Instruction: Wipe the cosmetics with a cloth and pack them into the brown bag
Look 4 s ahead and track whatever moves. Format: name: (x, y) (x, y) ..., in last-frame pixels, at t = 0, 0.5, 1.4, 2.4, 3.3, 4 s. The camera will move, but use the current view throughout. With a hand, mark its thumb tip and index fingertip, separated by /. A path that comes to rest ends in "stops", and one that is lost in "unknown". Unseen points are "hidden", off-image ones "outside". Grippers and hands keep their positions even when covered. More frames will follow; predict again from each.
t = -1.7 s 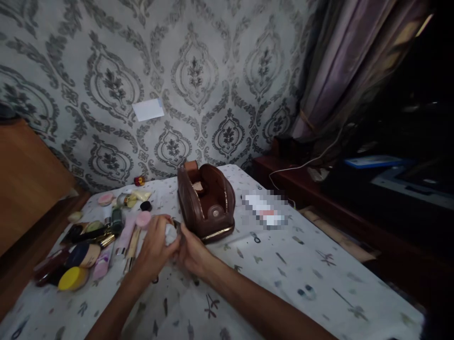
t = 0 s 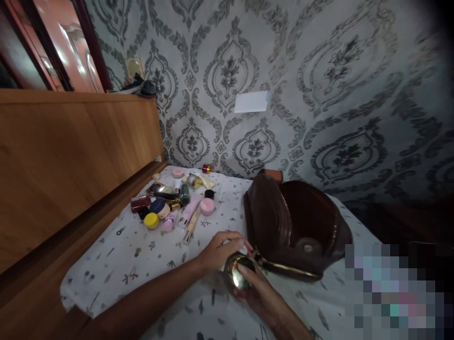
white cloth: (233, 246) (232, 234) hidden (231, 247) (227, 234) (230, 239)
frosted jar with gold lid: (239, 271) (243, 251) (235, 246) (242, 255) (232, 252) (245, 249)
left hand: (245, 240)/(253, 252) (236, 234)/(239, 227) unknown
right hand: (237, 264)/(234, 261) (255, 241)/(237, 243) (233, 261)/(244, 240) (235, 259)/(243, 255) (228, 267)/(232, 240) (242, 258)/(247, 239)

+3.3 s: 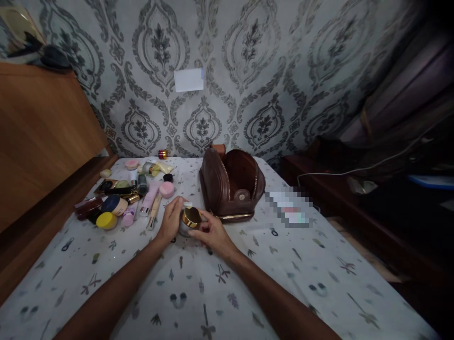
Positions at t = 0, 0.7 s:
frosted jar with gold lid: (189, 219) (198, 212)
left hand: (182, 198)/(188, 206) (194, 212)/(192, 197)
right hand: (187, 231)/(190, 210) (196, 220)/(201, 204)

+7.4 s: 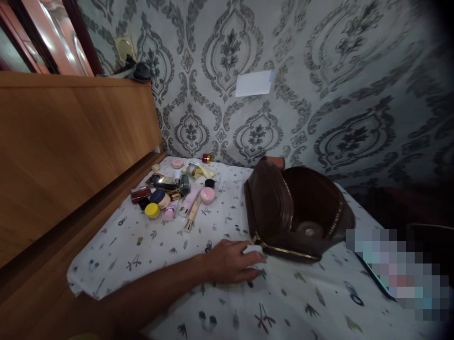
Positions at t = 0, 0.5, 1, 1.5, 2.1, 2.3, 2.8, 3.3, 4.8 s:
white cloth: (253, 250) (235, 232) (221, 217) (166, 178) (167, 190) (166, 189) (167, 188) (166, 188) hidden

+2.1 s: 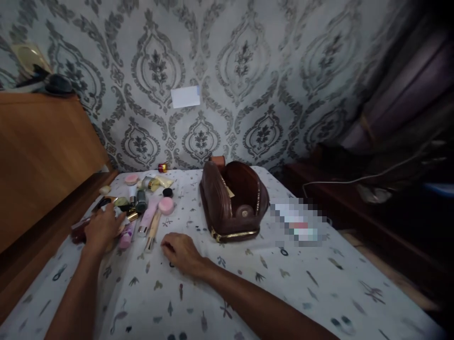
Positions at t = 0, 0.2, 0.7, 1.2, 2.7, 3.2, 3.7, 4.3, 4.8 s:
white cloth: (118, 213) (117, 213) (118, 212) (117, 211) hidden hidden (137, 197) (168, 228) (179, 232)
square gold and black compact: (122, 203) (122, 203) (122, 203) (122, 203) (122, 203) (134, 202) (149, 200) (187, 225) (183, 227)
left hand: (123, 210)/(114, 211) (123, 210)/(115, 214) (124, 209)/(116, 213) (120, 210)/(114, 209) (108, 192)/(107, 192) unknown
right hand: (165, 248)/(161, 250) (165, 249)/(162, 250) (166, 248)/(163, 249) (167, 246)/(163, 250) (166, 245)/(161, 249) (166, 247)/(161, 250) (175, 216)/(170, 212) (201, 216)/(186, 213) (185, 223)/(173, 223)

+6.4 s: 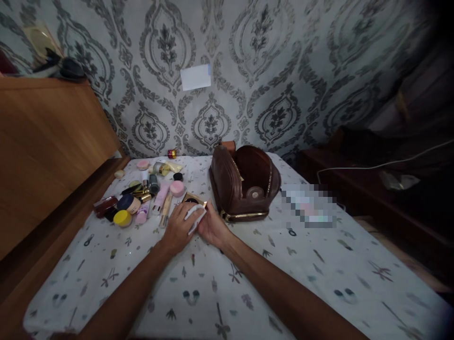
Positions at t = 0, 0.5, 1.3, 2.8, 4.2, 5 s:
white cloth: (194, 217) (184, 212) (185, 211) (188, 217) (181, 214) (189, 214)
square gold and black compact: (195, 202) (196, 206) (201, 202) (198, 216) (196, 210) (200, 210)
left hand: (197, 219)/(205, 210) (184, 207)/(189, 199) (186, 213)/(193, 211) (190, 219)/(200, 211) (182, 210)/(190, 200) (191, 216)/(200, 204)
right hand: (204, 198)/(191, 199) (208, 197)/(194, 196) (209, 195)/(200, 197) (195, 222)/(186, 207) (194, 216)/(192, 205) (196, 215)/(196, 201)

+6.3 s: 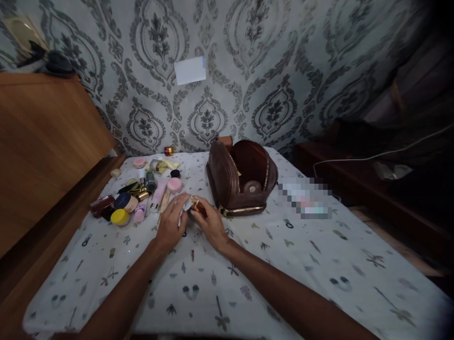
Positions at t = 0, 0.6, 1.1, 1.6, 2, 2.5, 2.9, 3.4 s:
white cloth: (186, 207) (174, 201) (175, 205) (184, 208) (182, 209) (179, 209) (167, 208) (168, 209)
left hand: (183, 210)/(192, 197) (177, 204)/(181, 192) (177, 206)/(182, 193) (183, 212)/(192, 198) (187, 210)/(193, 197) (181, 207)/(187, 193) (189, 216)/(201, 201) (172, 206)/(177, 193)

